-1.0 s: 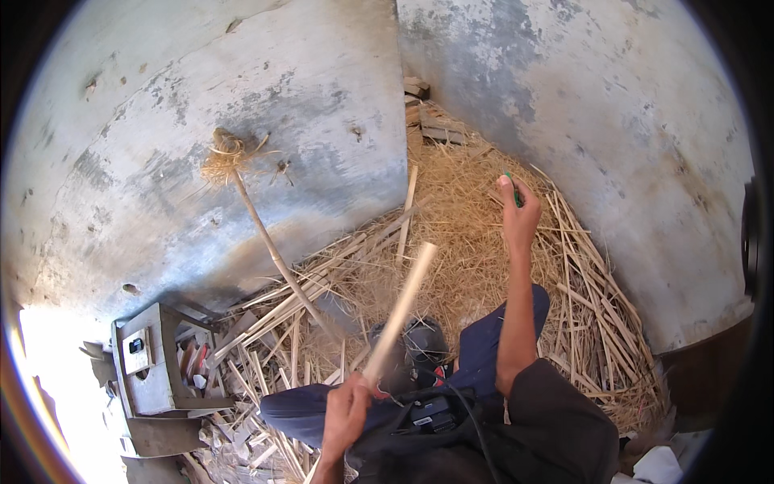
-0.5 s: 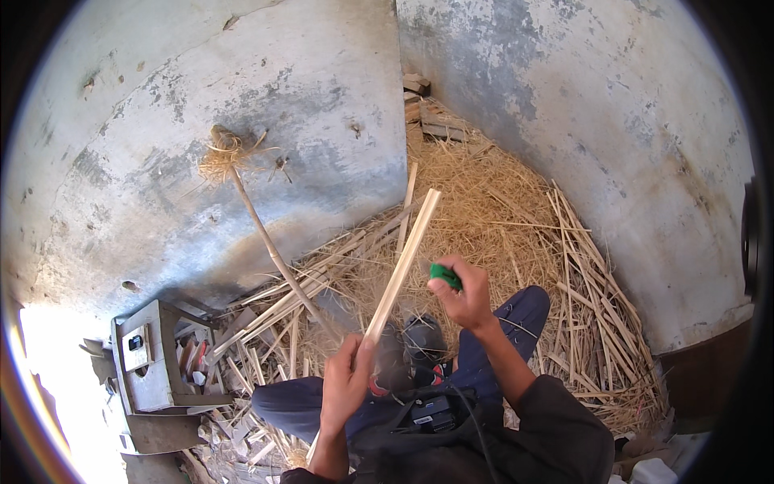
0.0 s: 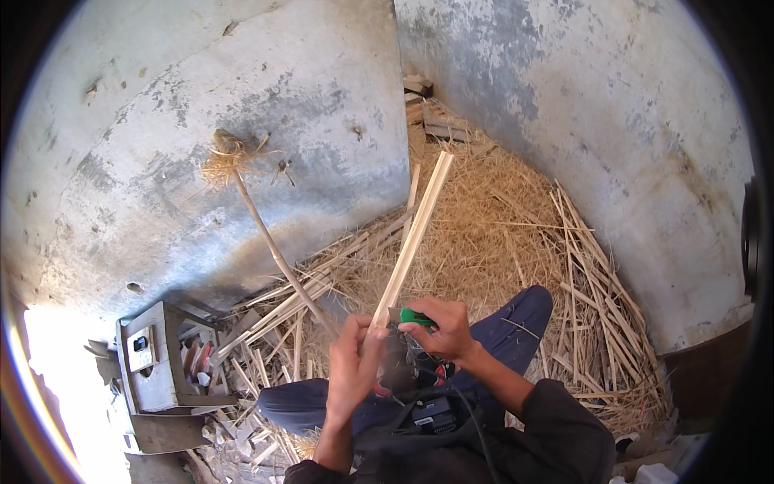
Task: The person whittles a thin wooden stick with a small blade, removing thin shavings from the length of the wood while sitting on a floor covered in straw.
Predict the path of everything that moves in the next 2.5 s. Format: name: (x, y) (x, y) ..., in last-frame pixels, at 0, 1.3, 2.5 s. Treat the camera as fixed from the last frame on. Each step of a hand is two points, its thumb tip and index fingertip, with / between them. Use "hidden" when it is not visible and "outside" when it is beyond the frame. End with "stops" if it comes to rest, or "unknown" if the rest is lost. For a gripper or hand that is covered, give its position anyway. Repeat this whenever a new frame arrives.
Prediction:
thin flat wooden stick: (410, 246) (396, 259) (400, 257)
left hand: (381, 330)/(379, 327) (372, 343)/(368, 353) (378, 340)/(373, 346)

